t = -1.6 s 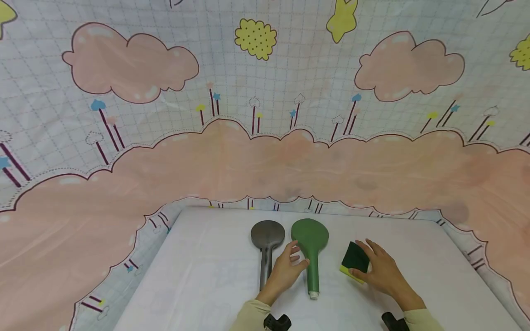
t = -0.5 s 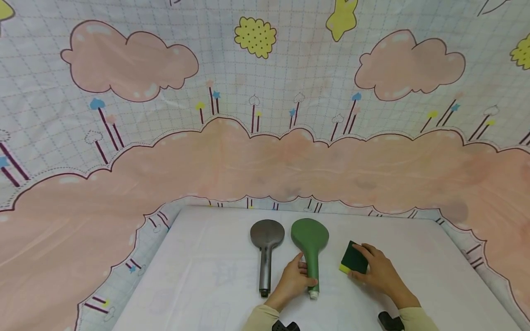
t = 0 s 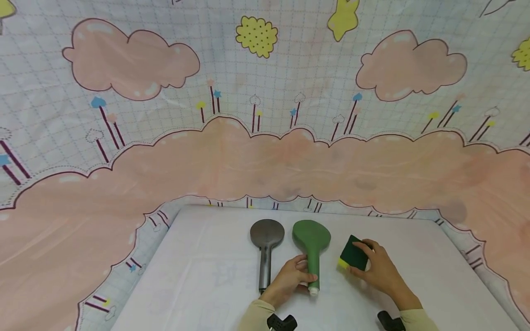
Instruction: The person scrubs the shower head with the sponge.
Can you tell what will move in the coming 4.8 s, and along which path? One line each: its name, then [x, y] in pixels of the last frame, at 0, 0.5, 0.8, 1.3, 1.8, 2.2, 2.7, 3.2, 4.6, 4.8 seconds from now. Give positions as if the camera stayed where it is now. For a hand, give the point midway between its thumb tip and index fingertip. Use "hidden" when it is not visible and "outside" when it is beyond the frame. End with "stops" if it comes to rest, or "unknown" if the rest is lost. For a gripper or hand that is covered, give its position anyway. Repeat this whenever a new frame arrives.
green shower head: [312, 246] [315, 238] [315, 233] [314, 229] [312, 227] [310, 228] [304, 223] [303, 222] [300, 227] [299, 227]
green and yellow sponge: [353, 255] [351, 246] [349, 241] [339, 240] [329, 240] [326, 244] [320, 248] [321, 239] [323, 234] [323, 233]
left hand: [309, 266] [309, 259] [308, 256] [307, 254] [304, 255] [302, 255] [296, 250] [292, 251] [285, 250] [284, 250]
right hand: [344, 255] [343, 248] [341, 245] [330, 244] [320, 245] [317, 252] [311, 258] [311, 246] [312, 240] [313, 239]

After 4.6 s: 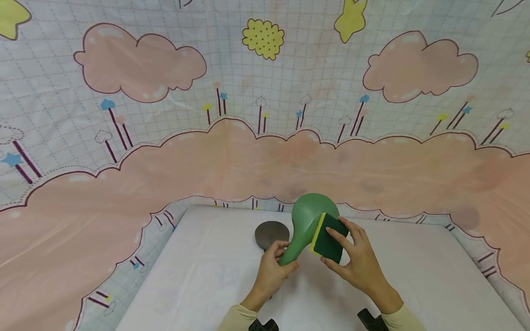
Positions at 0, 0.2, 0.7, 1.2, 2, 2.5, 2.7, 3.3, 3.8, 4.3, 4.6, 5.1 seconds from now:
green and yellow sponge: [329, 237] [328, 237] [331, 233] [333, 234] [332, 230] [330, 231] [333, 229] [338, 221] [334, 226] [334, 224] [337, 219] [331, 222]
left hand: [290, 253] [289, 253] [289, 251] [289, 252] [283, 252] [282, 250] [281, 250] [279, 254] stops
right hand: [318, 244] [318, 243] [320, 241] [323, 241] [324, 236] [322, 239] [325, 236] [332, 227] [328, 233] [327, 231] [329, 226] [322, 230]

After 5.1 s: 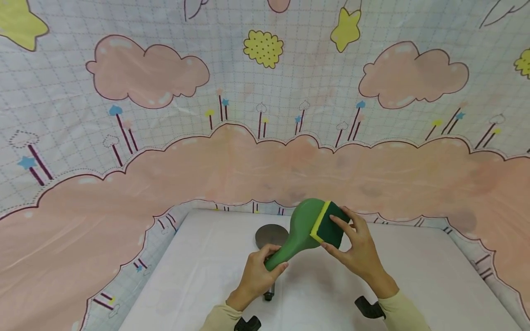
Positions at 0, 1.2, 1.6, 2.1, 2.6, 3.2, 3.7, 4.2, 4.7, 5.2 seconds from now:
green shower head: [300, 235] [299, 238] [298, 239] [300, 243] [302, 240] [299, 236] [295, 231] [295, 230] [292, 227] [291, 226]
green and yellow sponge: [330, 224] [332, 223] [328, 226] [337, 220] [336, 221] [338, 222] [333, 227] [327, 235] [333, 230] [324, 234]
right hand: [322, 232] [325, 230] [319, 233] [330, 226] [329, 226] [331, 228] [327, 233] [318, 241] [324, 235] [313, 241]

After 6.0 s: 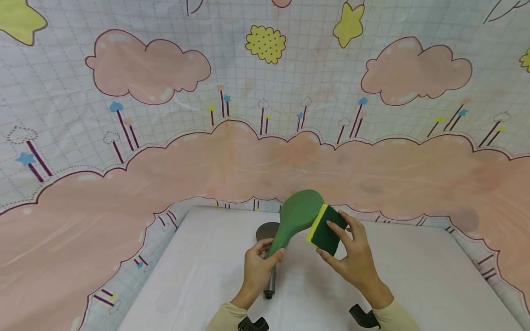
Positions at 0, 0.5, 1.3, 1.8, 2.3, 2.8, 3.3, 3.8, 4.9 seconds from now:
green shower head: [291, 222] [294, 225] [299, 225] [300, 228] [298, 231] [298, 230] [298, 230] [299, 232] [299, 236]
green and yellow sponge: [327, 229] [322, 230] [317, 233] [323, 228] [333, 225] [337, 221] [341, 217] [343, 217] [347, 217]
left hand: [275, 245] [280, 245] [287, 249] [290, 251] [286, 252] [284, 252] [279, 252] [280, 255] [277, 257]
right hand: [318, 236] [312, 238] [307, 240] [314, 235] [324, 231] [328, 228] [332, 222] [334, 221] [341, 223]

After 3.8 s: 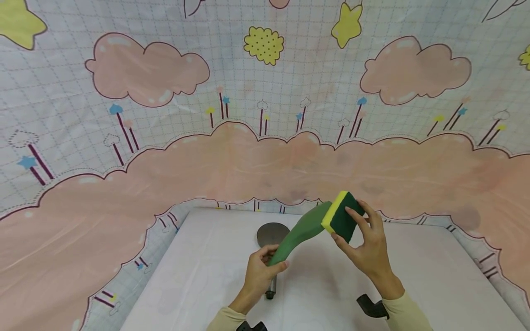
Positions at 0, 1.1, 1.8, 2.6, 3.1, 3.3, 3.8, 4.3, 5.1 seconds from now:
right hand: [333, 221] [340, 224] [341, 221] [348, 215] [347, 214] [347, 215] [345, 218] [343, 222] [336, 223]

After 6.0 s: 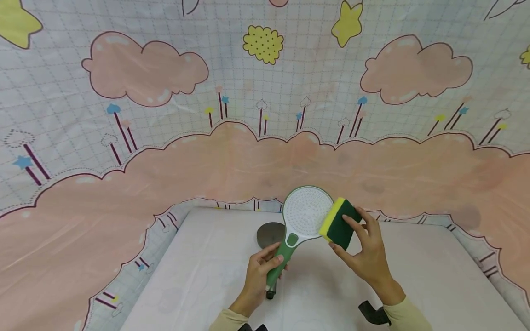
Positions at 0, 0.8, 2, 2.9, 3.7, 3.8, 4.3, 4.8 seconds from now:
green shower head: [299, 228] [304, 233] [310, 238] [307, 236] [307, 238] [306, 238] [308, 235] [303, 230]
green and yellow sponge: [340, 223] [337, 218] [328, 218] [320, 217] [320, 219] [320, 220] [325, 223] [319, 229]
left hand: [278, 249] [283, 254] [288, 255] [288, 253] [289, 253] [289, 252] [289, 252] [286, 247]
right hand: [332, 229] [327, 226] [319, 224] [312, 224] [310, 227] [310, 229] [314, 231] [310, 237]

